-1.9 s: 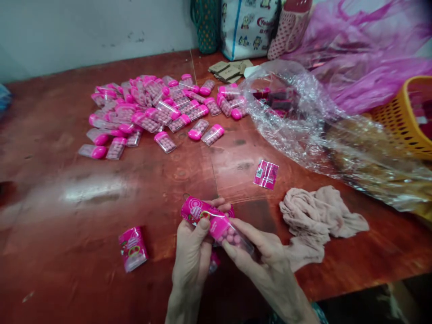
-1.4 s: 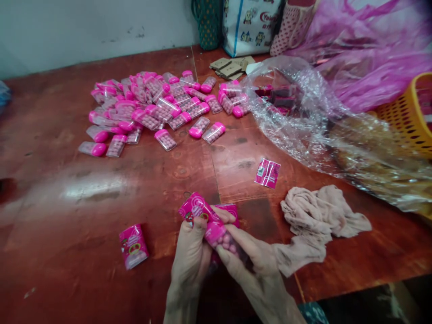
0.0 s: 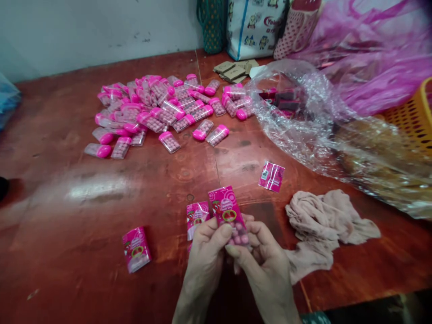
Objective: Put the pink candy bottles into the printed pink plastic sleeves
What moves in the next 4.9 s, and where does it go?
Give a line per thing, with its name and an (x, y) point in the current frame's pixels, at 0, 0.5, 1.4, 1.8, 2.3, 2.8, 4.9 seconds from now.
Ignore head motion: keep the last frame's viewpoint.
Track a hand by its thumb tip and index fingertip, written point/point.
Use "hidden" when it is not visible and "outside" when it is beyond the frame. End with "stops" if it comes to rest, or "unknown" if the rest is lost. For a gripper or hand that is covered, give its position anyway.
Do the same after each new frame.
pink-capped candy bottle: (232, 225) (232, 217) (148, 227) (143, 247) stops
printed pink plastic sleeve: (227, 213) (231, 214) (148, 226) (143, 247) stops
printed pink plastic sleeve: (197, 219) (197, 219) (197, 219) (196, 209) (217, 228) (215, 228) (188, 226)
left hand: (233, 225)/(238, 233) (238, 227)/(247, 221) (188, 238)/(184, 224) (194, 215)/(188, 222) (223, 239)/(225, 230) (226, 229)/(222, 228) (172, 217)/(175, 216)
right hand: (227, 245)/(235, 234) (226, 236)/(246, 242) (288, 245)/(287, 253) (293, 247)/(288, 241) (227, 239)/(224, 251) (224, 243)/(229, 261) (219, 161)/(217, 162)

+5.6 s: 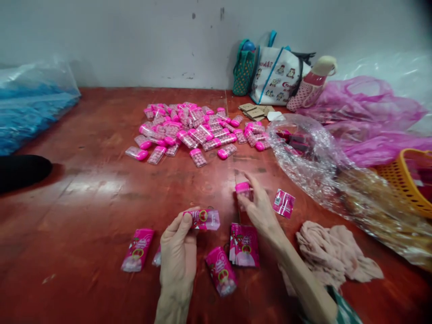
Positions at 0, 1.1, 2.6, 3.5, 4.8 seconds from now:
pink-capped candy bottle: (242, 186) (238, 237) (251, 238) (249, 234) (247, 219)
printed pink plastic sleeve: (203, 219) (218, 219) (244, 213) (243, 203) (247, 215)
left hand: (191, 214)/(190, 212) (220, 219)/(208, 205) (248, 229)/(248, 215) (242, 216)/(246, 214) (254, 227)/(257, 225)
right hand: (241, 195)/(241, 176) (234, 247)/(233, 225) (252, 247)/(255, 214) (248, 244)/(241, 229) (245, 233)/(247, 243)

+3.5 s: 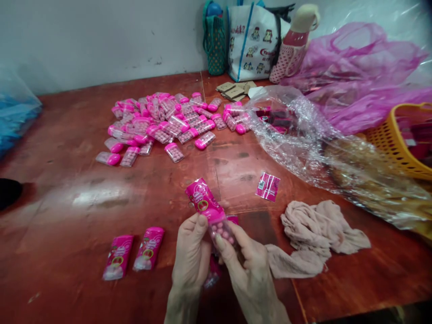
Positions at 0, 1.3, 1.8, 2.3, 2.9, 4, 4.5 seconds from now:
pink-capped candy bottle: (221, 229) (218, 216) (206, 226) (120, 246) hidden (117, 259) (117, 259)
printed pink plastic sleeve: (204, 200) (215, 213) (206, 225) (120, 246) hidden (117, 258) (117, 258)
pink-capped candy bottle: (174, 152) (174, 152) (174, 152) (174, 152) (187, 160) (210, 195) (210, 195)
printed pink plastic sleeve: (228, 234) (228, 234) (228, 234) (228, 234) (228, 234) (237, 237) (227, 233)
left hand: (210, 212)/(219, 208) (226, 221)/(232, 217) (209, 234)/(214, 227) (129, 237)/(126, 221) (196, 167)/(190, 159) (240, 241)/(241, 226) (230, 236)/(231, 246)
right hand: (221, 240)/(215, 224) (216, 229)/(221, 238) (231, 245)/(232, 236) (280, 243)/(284, 239) (275, 243)/(276, 237) (247, 239)/(247, 253) (231, 245)/(231, 262)

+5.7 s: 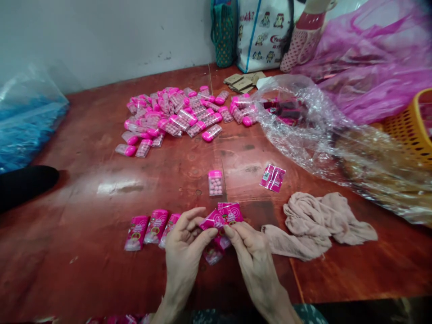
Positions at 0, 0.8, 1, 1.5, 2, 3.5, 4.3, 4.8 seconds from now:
pink-capped candy bottle: (215, 183) (215, 183) (212, 181) (217, 219) (220, 223) (229, 218) (234, 222) (234, 222)
printed pink plastic sleeve: (215, 221) (197, 221) (192, 219) (190, 213) (198, 210) (211, 193) (217, 196) (215, 203)
left hand: (216, 227)/(206, 213) (185, 209)/(186, 210) (178, 207)/(177, 206) (172, 206)/(169, 205) (185, 201)/(184, 202) (219, 199)/(228, 197) (226, 207)/(240, 203) (225, 205)/(230, 200)
right hand: (227, 228)/(223, 247) (225, 197)/(224, 203) (206, 185)/(213, 180) (209, 232)/(212, 210) (214, 236)/(211, 217) (222, 227)/(221, 205) (224, 230)/(223, 233) (227, 228)/(222, 234)

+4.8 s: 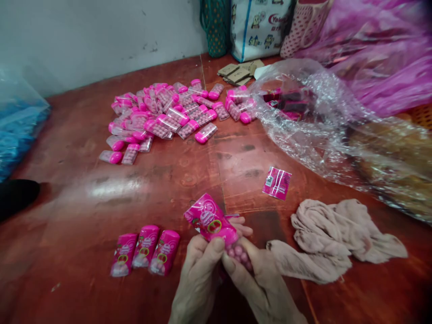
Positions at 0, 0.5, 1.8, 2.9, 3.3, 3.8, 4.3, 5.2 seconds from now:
pink-capped candy bottle: (234, 248) (235, 249) (232, 252) (228, 243) (224, 241) (222, 246) (218, 266) (217, 247)
printed pink plastic sleeve: (211, 221) (213, 219) (216, 223) (213, 216) (211, 220) (206, 225) (200, 238) (201, 226)
left hand: (222, 227)/(229, 217) (228, 227)/(232, 214) (219, 240)/(226, 243) (218, 232)/(226, 229) (209, 229)/(225, 224) (201, 226)/(227, 224) (198, 239)/(226, 245) (202, 228)/(223, 224)
right hand: (225, 258)/(220, 263) (228, 255)/(217, 248) (227, 258)/(218, 263) (223, 261)/(218, 242) (227, 253)/(216, 247) (225, 252)/(215, 256) (214, 268)/(206, 244) (217, 256)/(208, 250)

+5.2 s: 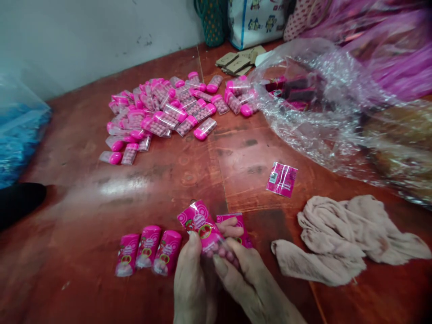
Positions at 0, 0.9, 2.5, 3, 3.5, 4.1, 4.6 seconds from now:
pink-capped candy bottle: (218, 249) (229, 250) (222, 250) (221, 250) (219, 250) (212, 245) hidden
printed pink plastic sleeve: (200, 228) (204, 230) (206, 220) (206, 215) (209, 222) (196, 216) hidden
left hand: (201, 231)/(224, 225) (206, 231)/(208, 237) (203, 227)/(200, 238) (211, 233)/(213, 233) (216, 242)/(220, 247) (202, 234)/(209, 226) (199, 240)/(195, 227)
right hand: (218, 260)/(209, 253) (219, 258)/(212, 252) (222, 251)/(216, 261) unknown

